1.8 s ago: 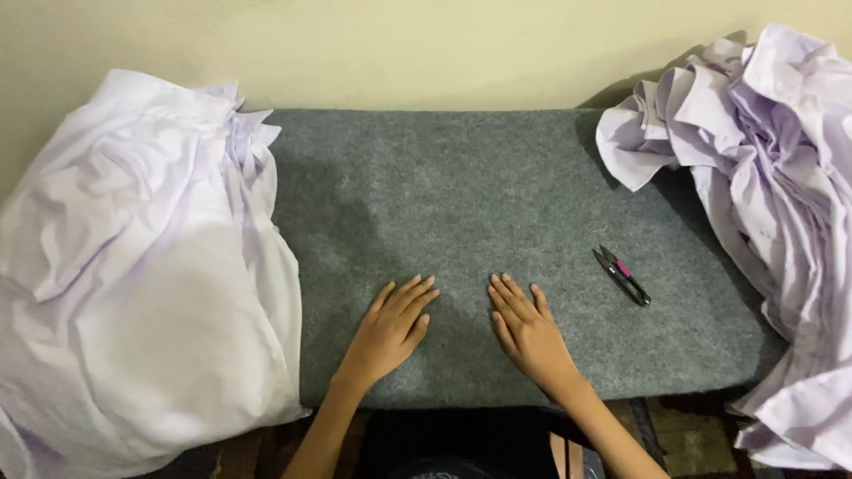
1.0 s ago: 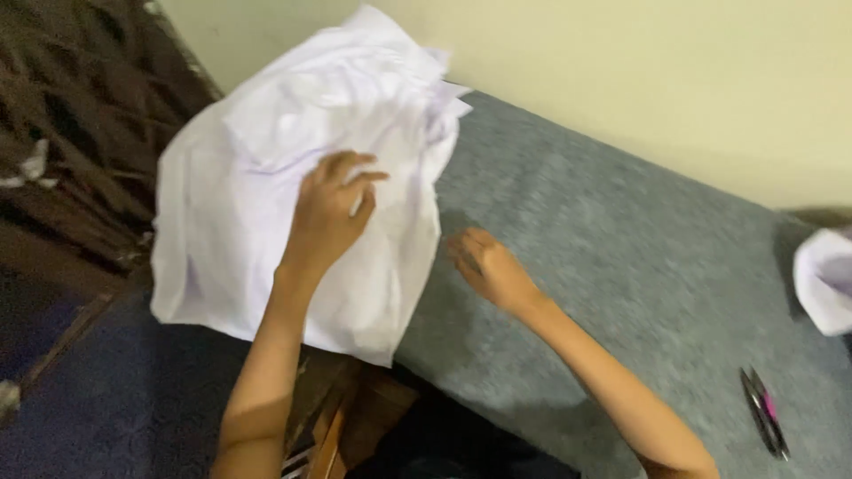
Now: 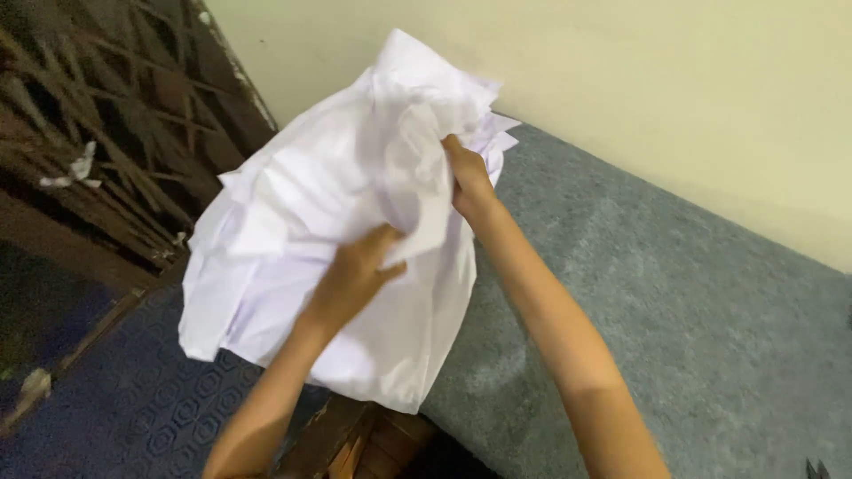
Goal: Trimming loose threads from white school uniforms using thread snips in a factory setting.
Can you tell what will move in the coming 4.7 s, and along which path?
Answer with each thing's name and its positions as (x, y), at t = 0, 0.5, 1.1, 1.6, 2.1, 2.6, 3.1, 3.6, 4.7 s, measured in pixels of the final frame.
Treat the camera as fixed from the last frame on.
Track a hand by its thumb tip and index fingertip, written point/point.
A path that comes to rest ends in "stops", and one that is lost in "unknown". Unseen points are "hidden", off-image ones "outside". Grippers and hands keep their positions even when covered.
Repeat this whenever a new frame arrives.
white school uniform shirt with badge: (366, 200) (651, 376) (626, 440) (634, 438) (617, 424) (631, 371) (642, 381) (670, 406) (639, 412)
left hand: (410, 266)/(409, 228) outside (554, 359)/(546, 342) (531, 349)/(530, 299) (648, 324)/(610, 306) (659, 254)/(653, 225) (546, 474)/(520, 427) (534, 429)/(522, 424) (544, 456)/(519, 429)
right hand: (438, 136)/(445, 151) (802, 280)/(812, 254) (679, 311)/(680, 299) (744, 408)/(743, 411) (787, 410)/(808, 404) (787, 337)/(823, 313) (706, 449)/outside (817, 471)/outside outside

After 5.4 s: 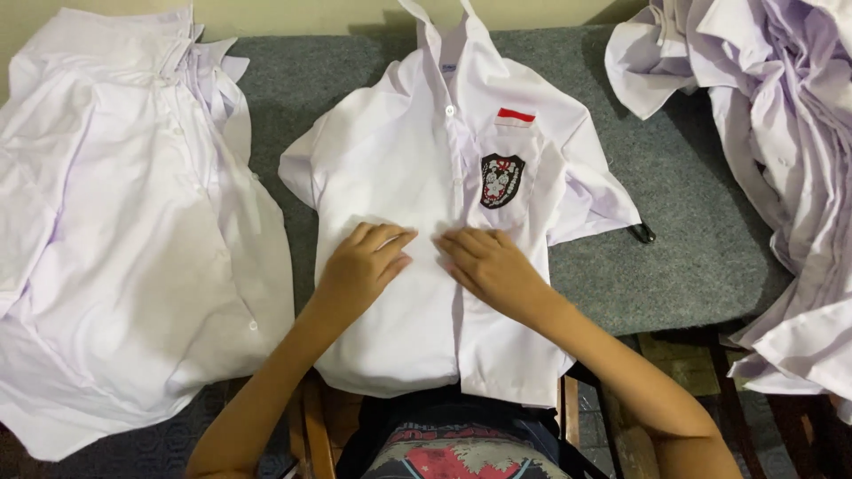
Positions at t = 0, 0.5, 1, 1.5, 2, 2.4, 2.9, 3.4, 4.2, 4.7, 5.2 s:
white school uniform shirt with badge: (446, 213) (441, 211) (456, 203) (456, 203) (456, 203) (456, 219) (444, 223) (452, 242) stops
black and pink thread snips: (643, 233) (643, 233) (643, 233) (658, 205) (689, 188) (552, 133) (482, 124) (523, 217) (514, 218) (499, 218) (482, 218)
left hand: (410, 257)/(414, 237) (408, 248)/(403, 250) (410, 270)/(397, 284) (568, 279)/(584, 262) (544, 235)/(563, 229) (464, 160)/(456, 149) (442, 145)/(433, 150) (447, 260)/(442, 264) (449, 234)/(463, 218) (450, 244)/(448, 239) (447, 247)/(440, 238)
right hand: (448, 266)/(438, 243) (449, 267)/(444, 246) (548, 219)/(557, 208) (631, 227)/(649, 210) (635, 209)/(644, 192) (499, 177)/(515, 173) (464, 175)/(478, 158) (499, 270)/(502, 240) (470, 252)/(496, 242) (462, 252)/(483, 236) (461, 245)/(474, 227)

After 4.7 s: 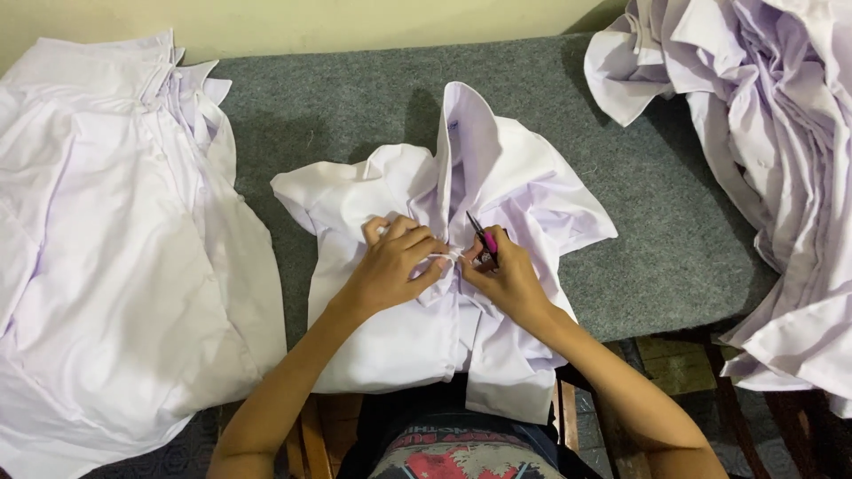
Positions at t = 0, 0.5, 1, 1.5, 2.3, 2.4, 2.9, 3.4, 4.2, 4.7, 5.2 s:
white school uniform shirt with badge: (446, 259) (445, 264) (444, 263) (445, 265) (445, 238) (446, 240) (450, 261) (450, 262) (446, 254) stops
black and pink thread snips: (486, 241) (472, 247) (479, 226) (474, 240) (673, 161) (696, 143) (633, 163) (515, 185) (505, 202) (511, 180) (502, 212)
left hand: (442, 260)/(440, 255) (439, 264)/(431, 255) (436, 250)/(439, 244) (441, 248)/(438, 239) (326, 179)/(276, 213) (305, 170)/(264, 201) (323, 194)/(300, 204) (469, 215)/(476, 173) (471, 203)/(467, 202) (468, 201)/(466, 201) (466, 214)/(468, 204)
right hand: (455, 268)/(475, 251) (452, 262)/(465, 244) (450, 256)/(470, 236) (454, 254)/(468, 247) (605, 176)/(637, 181) (625, 167)/(660, 167) (583, 196)/(613, 185) (514, 202)/(523, 187) (484, 204)/(479, 196) (514, 176)/(503, 178) (495, 224)/(503, 203)

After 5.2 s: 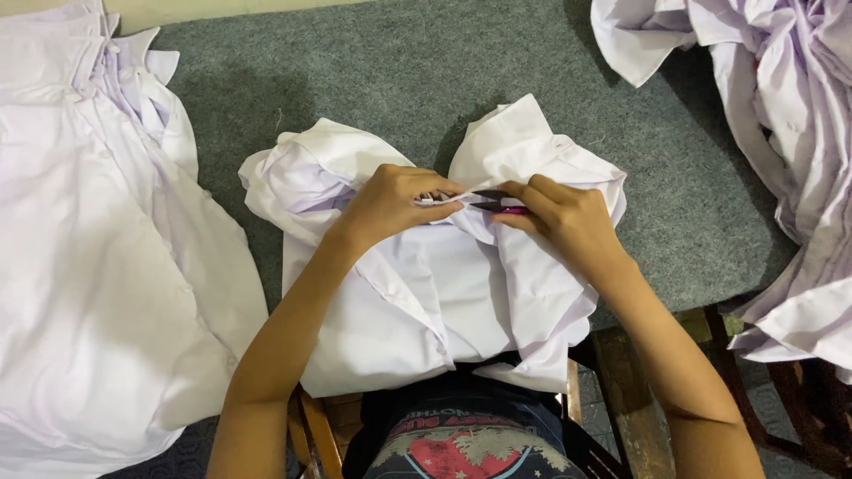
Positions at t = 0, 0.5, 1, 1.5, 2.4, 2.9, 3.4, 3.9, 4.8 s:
black and pink thread snips: (503, 204) (496, 201) (492, 199) (491, 198) (490, 196) (489, 197) (554, 169) (534, 184) (594, 160)
left hand: (461, 204)/(464, 192) (455, 205)/(457, 196) (454, 205)/(455, 197) (453, 203)/(454, 198) (453, 203)/(451, 198) (455, 204)/(451, 197) (452, 201)/(454, 182) (453, 178)/(448, 176) (520, 191)/(522, 180)
right hand: (495, 214)/(503, 190) (496, 208)/(505, 190) (491, 207)/(498, 189) (489, 205)/(498, 190) (486, 205)/(491, 187) (485, 207)/(491, 190) (529, 176)/(544, 159) (501, 208)/(532, 189) (536, 181)/(577, 173)

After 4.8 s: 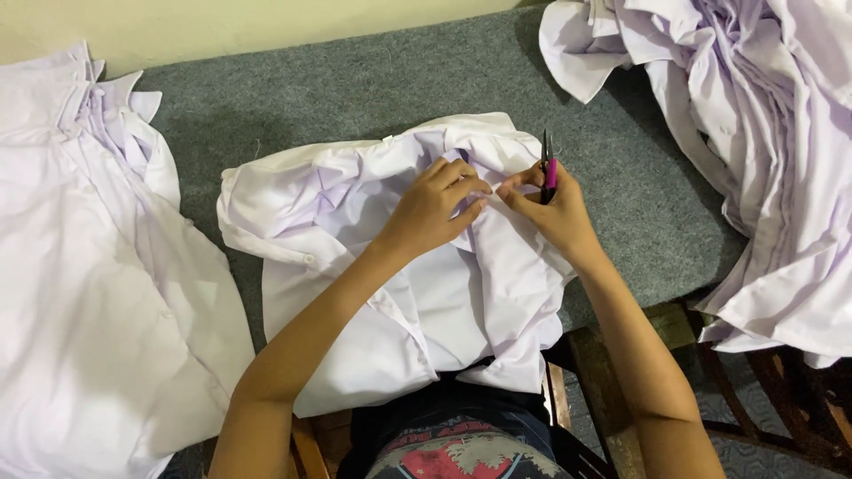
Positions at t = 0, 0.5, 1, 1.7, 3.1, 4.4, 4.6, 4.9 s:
white school uniform shirt with badge: (406, 266) (409, 262) (409, 264) (406, 264) (410, 262) (392, 256) (374, 256) (388, 236)
black and pink thread snips: (549, 170) (524, 195) (503, 197) (502, 199) (481, 206) (374, 120) (392, 88) (468, 16)
left hand: (483, 202)/(484, 191) (468, 174)/(469, 172) (474, 175)/(471, 172) (474, 175)/(468, 174) (216, 93)/(219, 109) (176, 222)/(189, 201) (144, 222)/(174, 194) (207, 216)/(238, 207)
right hand: (499, 192)/(535, 182) (510, 200)/(523, 196) (498, 212)/(514, 195) (496, 208)/(512, 198) (472, 222)/(487, 205) (369, 123)/(374, 107) (381, 106)/(388, 102) (440, 33)/(448, 38)

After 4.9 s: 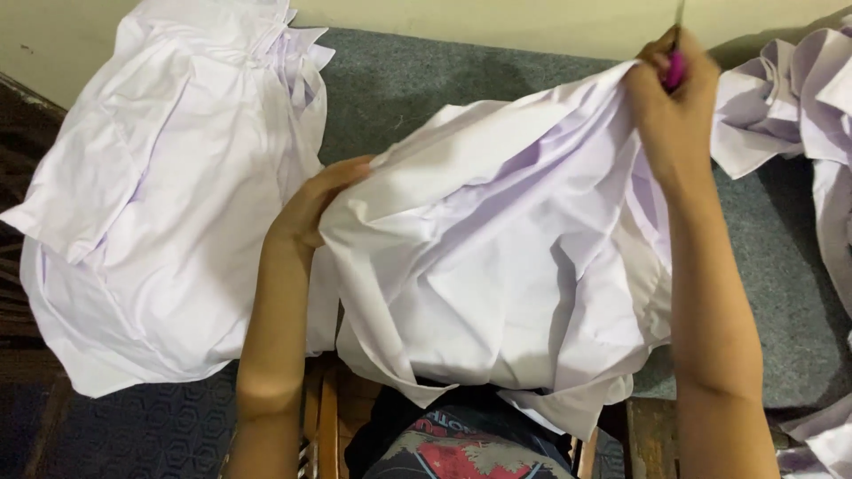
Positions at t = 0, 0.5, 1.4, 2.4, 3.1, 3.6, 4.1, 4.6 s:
white school uniform shirt with badge: (506, 239) (509, 249) (523, 264) (518, 284) (527, 261) (527, 257) (539, 256) (547, 237)
black and pink thread snips: (675, 63) (673, 76) (683, 122) (583, 111) (607, 64) (599, 76) (589, 90) (551, 325)
left hand: (366, 167)/(389, 168) (381, 180)/(397, 209) (374, 266)/(390, 264) (370, 329)/(396, 312) (395, 333)/(427, 269) (377, 370)/(424, 297) (400, 405)/(452, 297) (454, 375)/(473, 305)
right hand: (636, 71)/(646, 78) (642, 84)/(669, 100) (665, 139)/(682, 143) (546, 171)/(581, 133) (574, 71)/(596, 67) unknown

